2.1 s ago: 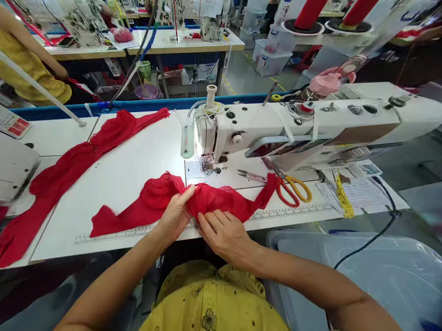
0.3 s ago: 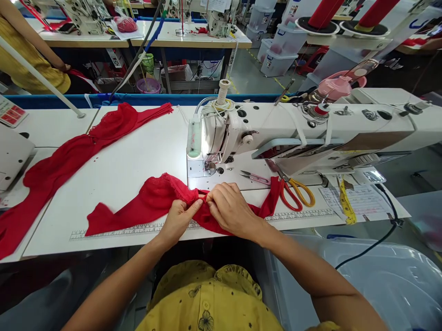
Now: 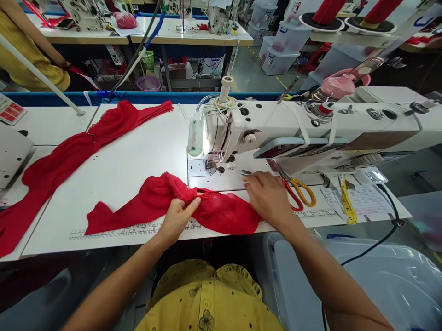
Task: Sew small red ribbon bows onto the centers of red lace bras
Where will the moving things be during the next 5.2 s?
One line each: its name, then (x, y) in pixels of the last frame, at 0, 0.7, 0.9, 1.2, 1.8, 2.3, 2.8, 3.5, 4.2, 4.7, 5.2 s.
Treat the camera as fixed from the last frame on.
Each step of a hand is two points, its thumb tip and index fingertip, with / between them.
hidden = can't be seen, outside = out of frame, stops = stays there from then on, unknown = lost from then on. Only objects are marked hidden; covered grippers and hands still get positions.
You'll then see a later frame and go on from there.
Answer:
red lace bra: (198, 198) (200, 198) (199, 197) (200, 198) (200, 198) (200, 198) (199, 199) (208, 192) (209, 191) stops
pink thread snips: (249, 174) (225, 203) (222, 202) (218, 200) (216, 200) (221, 196) (231, 187) hidden hidden hidden hidden
left hand: (202, 197)/(206, 203) (203, 197)/(207, 190) (203, 197)/(208, 191) (204, 198)/(208, 191) (204, 197)/(208, 192) (203, 198)/(207, 191) (205, 199)/(208, 195) (190, 202)/(197, 189) (207, 197)/(211, 188) (203, 195)/(210, 184) (204, 196)/(208, 183)
right hand: (248, 184)/(244, 184) (226, 205)/(232, 212) (221, 201)/(227, 211) (217, 200)/(225, 211) (215, 203)/(224, 211) (222, 201)/(228, 208) (230, 189)/(235, 190) (267, 181)/(263, 176) (217, 196)/(210, 188) (212, 195)/(209, 182) (214, 195)/(209, 181)

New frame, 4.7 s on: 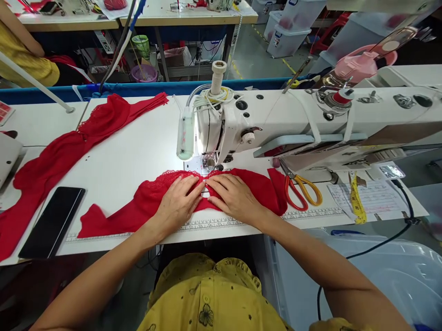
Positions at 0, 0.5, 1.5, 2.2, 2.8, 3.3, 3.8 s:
red lace bra: (204, 188) (203, 188) (196, 192) (206, 192) (208, 188) (206, 187) (205, 186)
left hand: (200, 196)/(206, 184) (200, 197)/(205, 183) (180, 195)/(189, 186) (199, 206)/(208, 196) (202, 201)/(211, 190) (200, 198)/(207, 185) (200, 197)/(204, 182)

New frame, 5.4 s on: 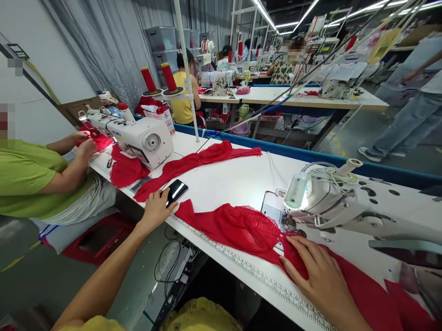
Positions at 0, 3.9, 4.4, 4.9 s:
red lace bra: (276, 243) (257, 239) (258, 236) (277, 245)
black smartphone: (173, 192) (184, 145) stops
left hand: (175, 202)/(167, 189) (253, 283)/(256, 260) (271, 284)/(253, 255) (271, 247)/(269, 249)

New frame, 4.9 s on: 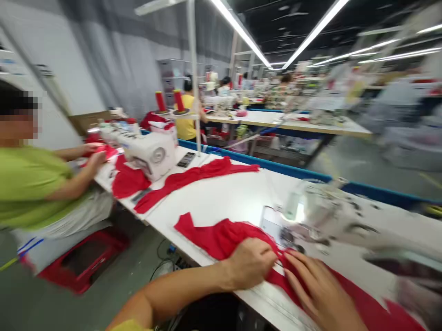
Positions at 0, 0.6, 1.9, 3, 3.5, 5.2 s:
left hand: (272, 262)/(271, 265) (281, 261)/(286, 258) (277, 258)/(285, 245) (284, 254)/(277, 256) (281, 255)/(279, 256) (277, 250)/(267, 242)
right hand: (297, 276)/(286, 259) (290, 267)/(286, 252) (311, 261)/(305, 254) outside outside outside

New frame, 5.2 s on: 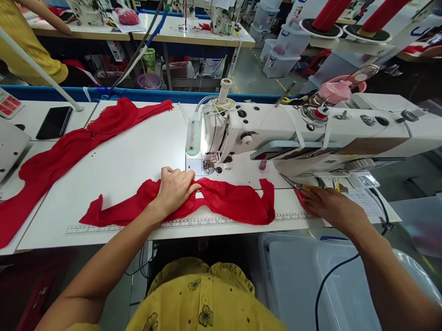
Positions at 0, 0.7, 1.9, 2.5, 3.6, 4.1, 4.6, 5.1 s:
left hand: (199, 183)/(192, 181) (193, 196)/(196, 181) (198, 197)/(198, 174) (198, 197)/(197, 175) (198, 196)/(198, 174) (198, 197)/(198, 174) (198, 197)/(198, 175) (199, 185)/(199, 172)
right hand: (309, 193)/(306, 192) (207, 199)/(202, 184) (205, 200)/(203, 178) (205, 200)/(204, 181) (205, 200)/(203, 180) (205, 200)/(204, 181) (207, 197)/(205, 181) (220, 179)/(219, 177)

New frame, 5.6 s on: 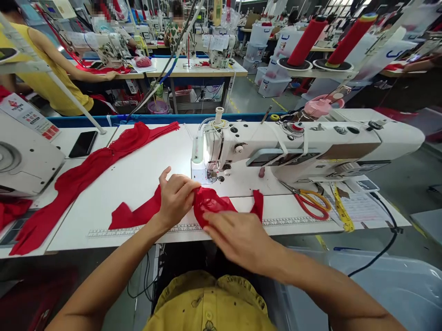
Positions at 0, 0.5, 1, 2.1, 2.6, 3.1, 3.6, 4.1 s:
left hand: (193, 185)/(200, 188) (188, 197)/(192, 203) (197, 220)/(197, 225) (193, 212)/(196, 213) (194, 212)/(196, 214) stops
right hand: (209, 225)/(205, 216) (207, 204)/(201, 203) (209, 206)/(205, 204) (210, 213)/(205, 209) stops

